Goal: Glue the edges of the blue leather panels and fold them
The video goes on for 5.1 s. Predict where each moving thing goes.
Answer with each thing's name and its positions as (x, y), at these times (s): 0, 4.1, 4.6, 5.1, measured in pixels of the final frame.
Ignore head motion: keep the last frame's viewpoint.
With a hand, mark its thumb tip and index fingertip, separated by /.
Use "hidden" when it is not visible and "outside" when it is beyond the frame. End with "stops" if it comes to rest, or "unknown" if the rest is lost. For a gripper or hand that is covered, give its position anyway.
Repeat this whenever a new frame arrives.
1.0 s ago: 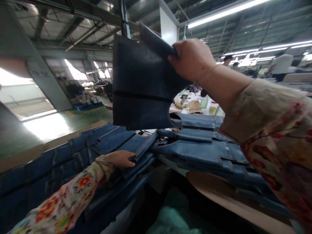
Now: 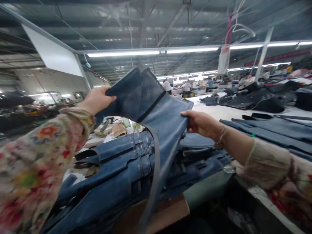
blue leather panel: (154, 114) (198, 138) (198, 138) hidden
blue leather panel: hidden (42, 194) (98, 153) (168, 124)
right hand: (182, 113)/(182, 116) (114, 122)/(112, 131) (158, 114)/(152, 119) (203, 130)/(198, 129)

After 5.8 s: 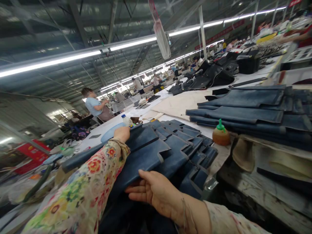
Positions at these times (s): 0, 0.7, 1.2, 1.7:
blue leather panel: (136, 148) (146, 154) (155, 150) (156, 149)
left hand: (129, 133)/(129, 132) (152, 135)/(156, 133) (162, 136)/(165, 138) (165, 134)/(166, 136)
right hand: (140, 171)/(132, 176) (174, 128)/(172, 130) (170, 132)/(168, 134) (168, 135)/(168, 137)

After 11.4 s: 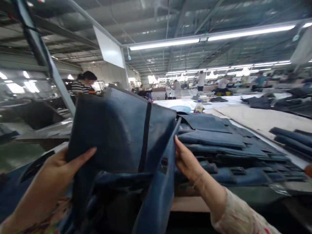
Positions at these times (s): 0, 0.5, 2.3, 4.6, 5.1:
blue leather panel: (134, 140) (203, 102) (208, 116) (225, 123) (225, 123)
blue leather panel: hidden hidden hidden (118, 165) (165, 148)
left hand: (87, 157)/(95, 150) (183, 68)/(179, 65) (193, 107)/(195, 105) unknown
right hand: (172, 135)/(164, 136) (204, 116)/(201, 122) (209, 123)/(209, 126) (132, 133)/(133, 141) (197, 114)/(192, 116)

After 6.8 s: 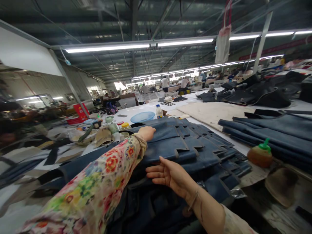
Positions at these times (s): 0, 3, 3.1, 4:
blue leather panel: hidden outside (66, 112) (150, 129)
right hand: (158, 157)/(150, 167) (102, 150)/(97, 148) (119, 138)/(114, 138) (153, 135)/(147, 144)

